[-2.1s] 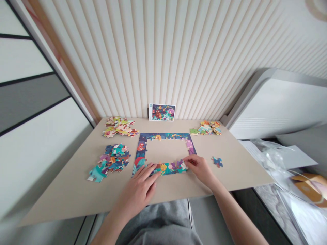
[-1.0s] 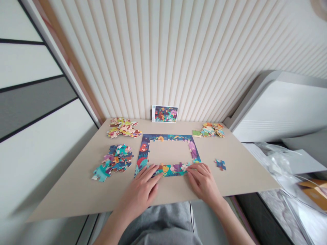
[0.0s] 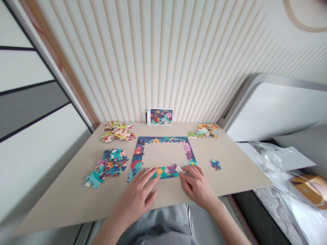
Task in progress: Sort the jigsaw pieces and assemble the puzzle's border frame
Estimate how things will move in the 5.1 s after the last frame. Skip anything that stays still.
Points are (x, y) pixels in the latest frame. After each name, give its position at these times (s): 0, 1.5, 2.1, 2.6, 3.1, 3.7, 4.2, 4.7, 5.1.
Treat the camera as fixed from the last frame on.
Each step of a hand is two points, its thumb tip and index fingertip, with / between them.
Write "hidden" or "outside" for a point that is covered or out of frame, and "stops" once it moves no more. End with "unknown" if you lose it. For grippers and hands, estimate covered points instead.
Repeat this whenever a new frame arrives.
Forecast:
right hand: (185, 179)/(178, 175) (183, 179)/(174, 173) (182, 185)/(176, 172) (183, 184)/(178, 173) (182, 185)/(177, 173) (191, 174)/(192, 164) (191, 174)/(192, 164) (191, 175)/(191, 163) (187, 171)/(189, 157)

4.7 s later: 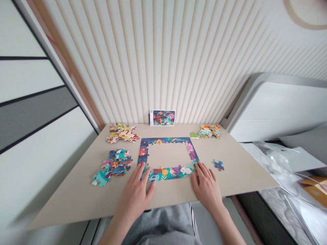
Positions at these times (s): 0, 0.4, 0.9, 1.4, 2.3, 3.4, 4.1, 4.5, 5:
teal patterned puzzle piece: (122, 154) (122, 154) (122, 154) (123, 154) (136, 160) (154, 159) (175, 149) stops
left hand: (153, 182)/(152, 168) (152, 183)/(156, 173) (151, 183)/(155, 173) (123, 158)/(119, 151) (130, 158)/(132, 156) (155, 151)/(156, 150) (158, 165)/(164, 164) (158, 165)/(162, 166) (158, 165)/(161, 167)
right hand: (194, 175)/(194, 163) (190, 171)/(191, 157) (189, 168)/(189, 157) (190, 168)/(189, 159) (190, 167)/(189, 159) (173, 156)/(168, 152) (175, 146)/(175, 145) stops

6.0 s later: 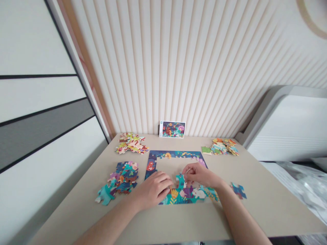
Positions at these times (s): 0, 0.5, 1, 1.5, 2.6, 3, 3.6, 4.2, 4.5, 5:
dark blue leaf-patterned puzzle piece: (124, 186) (124, 186) (124, 186) (124, 186) (124, 186) (128, 185) (132, 184) (138, 188) stops
left hand: (169, 189)/(174, 189) (173, 199)/(181, 190) (174, 197)/(181, 192) (173, 199)/(183, 195) (156, 212)/(163, 206) (134, 180)/(139, 169) (133, 183)/(138, 167) (133, 182)/(135, 181) (132, 177)/(135, 167) (130, 177)/(137, 169)
right hand: (183, 178)/(184, 176) (183, 178)/(183, 178) (185, 178)/(185, 177) (185, 180)/(184, 176) (192, 162)/(190, 164) (192, 162)/(190, 164) (190, 163)/(189, 166) stops

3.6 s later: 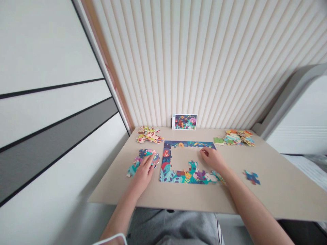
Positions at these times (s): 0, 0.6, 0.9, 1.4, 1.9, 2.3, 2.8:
left hand: (153, 165)/(156, 153) (153, 164)/(154, 164) (152, 161)/(153, 153) (150, 161)/(155, 155) (150, 164)/(159, 158) (150, 161)/(151, 154) (147, 158)/(148, 154)

